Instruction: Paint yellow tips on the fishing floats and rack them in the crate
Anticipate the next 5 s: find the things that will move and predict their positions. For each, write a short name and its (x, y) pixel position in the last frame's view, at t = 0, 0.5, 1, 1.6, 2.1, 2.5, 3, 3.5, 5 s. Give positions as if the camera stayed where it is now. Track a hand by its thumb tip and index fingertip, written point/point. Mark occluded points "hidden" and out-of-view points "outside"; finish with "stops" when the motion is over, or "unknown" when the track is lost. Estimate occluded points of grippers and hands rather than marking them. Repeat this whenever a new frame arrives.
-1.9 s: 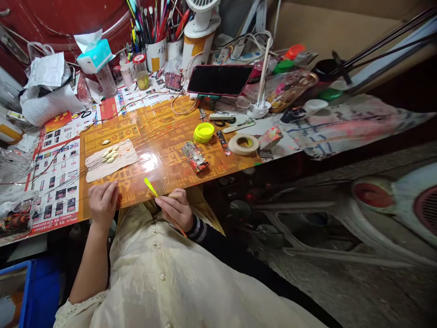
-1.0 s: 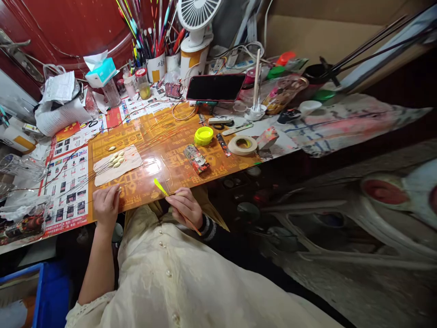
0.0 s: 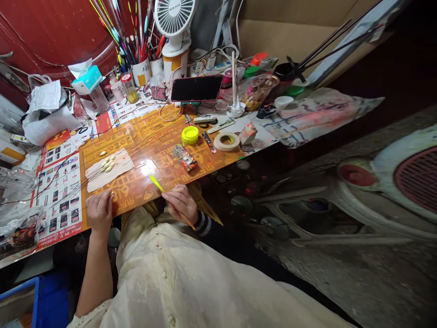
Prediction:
paintbrush with yellow tip: (172, 202) (181, 199) (174, 173) (175, 173) (178, 199) (175, 198) (177, 198) (183, 196) (189, 191)
left hand: (112, 198)/(112, 190) (113, 198)/(113, 190) (115, 199)/(111, 189) (150, 182)/(151, 172) stops
right hand: (170, 203)/(162, 196) (178, 199)/(170, 192) (173, 177)/(167, 164) (174, 178)/(168, 164) (175, 200)/(168, 193) (173, 199)/(165, 192) (175, 198)/(168, 191) (181, 196)/(175, 188) (185, 193)/(180, 183)

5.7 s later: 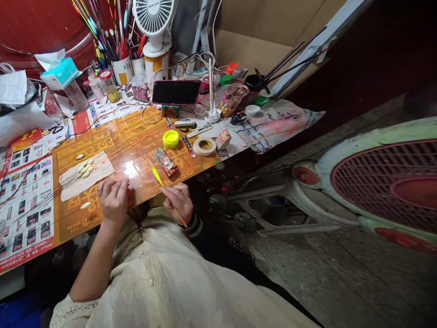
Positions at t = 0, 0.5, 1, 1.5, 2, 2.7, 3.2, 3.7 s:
paintbrush with yellow tip: (169, 197) (170, 197) (170, 197) (177, 193) (175, 193) (178, 192) (184, 205) (161, 228)
left hand: (127, 187)/(130, 178) (127, 187)/(130, 178) (129, 187)/(130, 178) (128, 187)/(129, 178) (129, 187)/(130, 178) (129, 187)/(129, 178) (127, 199)/(119, 182) (68, 222)/(76, 215)
right hand: (166, 197)/(161, 189) (166, 198)/(161, 190) (166, 197)/(162, 189) (173, 194)/(169, 185) (171, 194)/(167, 184) (174, 192)/(171, 182) (180, 205)/(175, 197) (160, 224)/(146, 225)

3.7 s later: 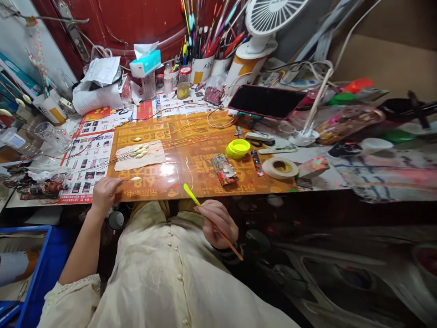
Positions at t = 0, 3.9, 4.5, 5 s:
paintbrush with yellow tip: (212, 220) (207, 192) (206, 191) (196, 190)
left hand: (119, 182)/(124, 180) (122, 165)/(124, 165) (127, 158)/(128, 161) (124, 171)/(127, 170)
right hand: (207, 218)/(199, 210) (199, 190)/(194, 182) (201, 189)/(194, 180) (192, 191)/(187, 182)

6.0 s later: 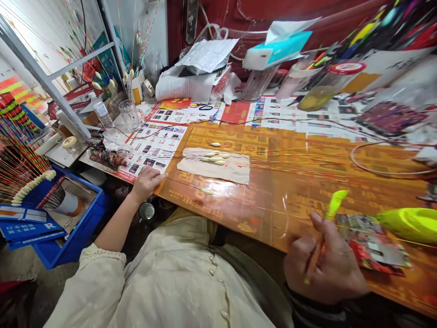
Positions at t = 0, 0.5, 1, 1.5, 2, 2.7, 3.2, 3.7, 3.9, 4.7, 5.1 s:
paintbrush with yellow tip: (321, 237) (321, 237) (325, 233) (329, 234) (344, 232) (436, 319) outside (421, 305) (417, 301) (425, 303) (418, 308)
thin fishing float with cream body: (207, 191) (207, 190) (201, 186) (207, 183) (214, 180) (221, 180) stops
left hand: (158, 178)/(168, 175) (159, 178)/(167, 174) (155, 173)/(164, 170) (215, 193)/(234, 183) (278, 208)/(300, 201) (280, 205)/(297, 199) (276, 202)/(294, 197) (279, 203)/(293, 198) (280, 203)/(293, 198) (280, 203)/(294, 197) (278, 203)/(290, 197)
right hand: (304, 236)/(326, 219) (300, 237)/(327, 220) (309, 237)/(331, 218) (313, 236)/(343, 218) (321, 234)/(354, 214) (407, 299)/(428, 288) (426, 307)/outside (391, 284)/(419, 276) (388, 283)/(417, 273) (394, 284)/(429, 276) (384, 286)/(416, 278)

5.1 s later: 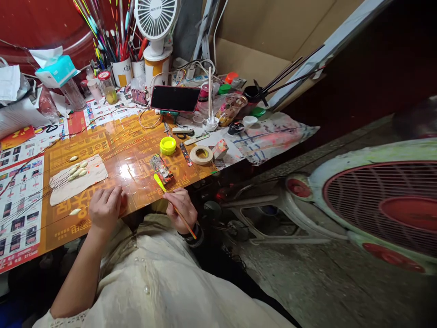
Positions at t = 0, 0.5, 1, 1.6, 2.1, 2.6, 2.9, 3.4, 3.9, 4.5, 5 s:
paintbrush with yellow tip: (175, 206) (165, 207) (166, 207) (157, 214) (157, 213) (151, 219) (147, 218) (149, 218) (142, 225) (140, 222) (140, 227)
left hand: (122, 194)/(123, 186) (122, 195)/(124, 187) (122, 195)/(123, 187) (122, 195)/(123, 189) (122, 195)/(123, 189) (122, 196)/(123, 189) (122, 196)/(123, 189) (122, 196)/(123, 189) (114, 202)/(114, 195) (113, 202)/(113, 195) (110, 202)/(111, 197)
right hand: (169, 203)/(165, 195) (160, 204)/(154, 197) (161, 203)/(156, 197) (154, 211)/(146, 205) (153, 209)/(147, 201) (148, 217)/(140, 209) (145, 215)/(137, 207) (146, 215)/(139, 207) (140, 221)/(131, 216) (138, 220)/(129, 212) (138, 222)/(129, 218)

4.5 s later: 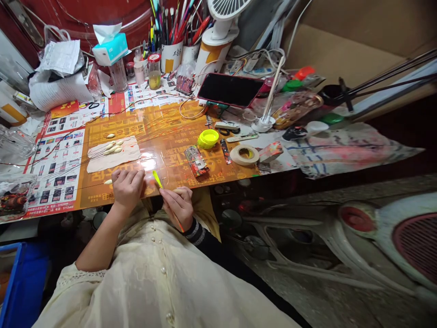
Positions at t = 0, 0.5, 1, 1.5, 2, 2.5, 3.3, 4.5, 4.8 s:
paintbrush with yellow tip: (168, 201) (169, 205) (159, 204) (160, 204) (159, 209) (151, 207) (152, 209) (145, 209) (142, 212)
left hand: (145, 178)/(145, 172) (141, 177)/(143, 173) (139, 178)/(140, 174) (139, 178)/(140, 174) (130, 181)/(133, 176) (127, 183)/(130, 177) (123, 183)/(125, 178) (120, 185)/(123, 179) (117, 186)/(120, 179)
right hand: (165, 200)/(161, 189) (165, 201)/(161, 194) (157, 202)/(151, 194) (158, 201)/(153, 192) (157, 205)/(150, 198) (149, 204)/(141, 196) (150, 207)/(142, 200) (144, 206)/(137, 199) (142, 208)/(133, 203)

